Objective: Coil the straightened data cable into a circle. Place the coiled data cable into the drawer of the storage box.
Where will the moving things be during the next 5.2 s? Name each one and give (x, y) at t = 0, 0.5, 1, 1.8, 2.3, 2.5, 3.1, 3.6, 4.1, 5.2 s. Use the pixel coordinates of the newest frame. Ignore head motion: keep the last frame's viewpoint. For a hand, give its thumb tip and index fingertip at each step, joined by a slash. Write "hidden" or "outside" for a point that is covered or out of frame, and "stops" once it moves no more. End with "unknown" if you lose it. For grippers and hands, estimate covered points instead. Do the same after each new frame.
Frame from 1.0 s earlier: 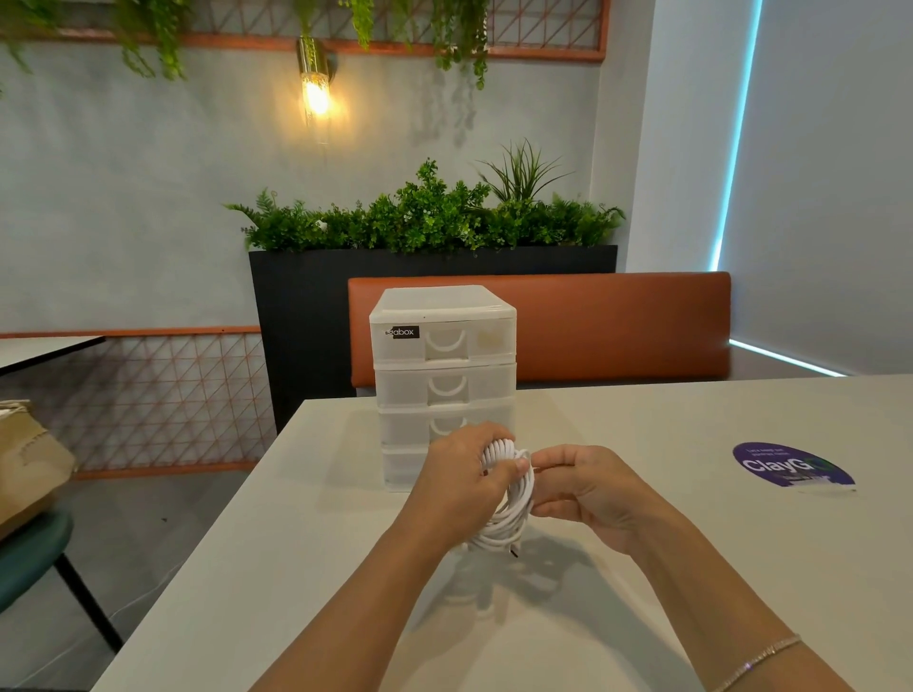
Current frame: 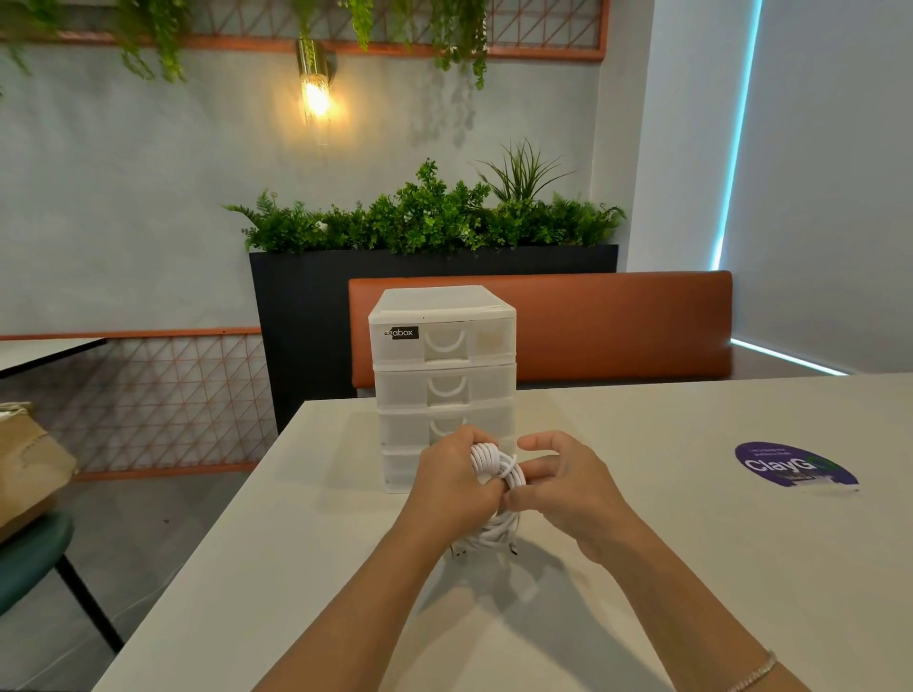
coiled white data cable: (494, 499) (497, 505) (494, 505) (487, 512) (502, 479) (517, 452) (522, 450) (599, 474) (630, 525) (635, 529)
translucent plastic drawer: (408, 468) (408, 468) (408, 468) (408, 468) (408, 468) (408, 468) (408, 468) (408, 468) (408, 468) (432, 466)
left hand: (511, 467)/(502, 441) (504, 476)/(503, 437) (499, 478)/(505, 439) (494, 428)/(496, 458) (480, 423)/(500, 432) (534, 470)/(532, 453) (510, 442)/(521, 431) (561, 463)/(577, 484) (608, 500)/(583, 524) (444, 317)/(447, 301)
right hand: (503, 511)/(512, 449) (510, 507)/(526, 454) (504, 499)/(518, 465) (501, 474)/(489, 451) (524, 452)/(511, 435) (545, 432)/(538, 413) (551, 436)/(537, 423) (623, 459)/(604, 461) (669, 513)/(651, 510) (460, 479)/(450, 476)

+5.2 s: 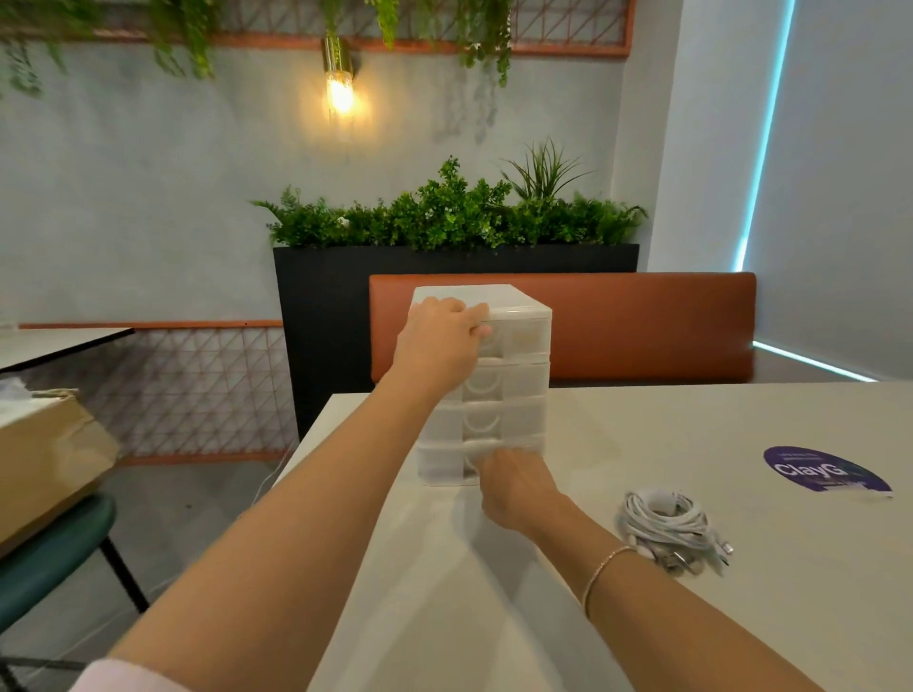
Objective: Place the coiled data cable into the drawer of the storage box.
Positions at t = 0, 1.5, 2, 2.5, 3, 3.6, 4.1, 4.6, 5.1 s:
coiled white data cable: (668, 526) (668, 526) (680, 522) (574, 447) (495, 482) (489, 490) (489, 490) hidden hidden
translucent plastic drawer: (474, 461) (499, 527) (499, 527) (499, 527) (499, 527) (499, 527) (489, 515) (479, 466) (486, 474)
left hand: (482, 317)/(482, 301) (530, 326)/(509, 287) (684, 512)/(662, 507) (565, 441)/(561, 454) (478, 459)/(473, 470) (484, 406)/(484, 395) (477, 314)/(480, 301) (476, 312)/(482, 296) (489, 321)/(486, 300)
right hand: (491, 475)/(479, 471) (664, 477)/(702, 497) (703, 486)/(704, 509) (599, 416)/(597, 444) (513, 460)/(516, 467) (517, 456)/(533, 426) (527, 537)/(575, 422) (508, 460)/(559, 400) (510, 476)/(535, 424)

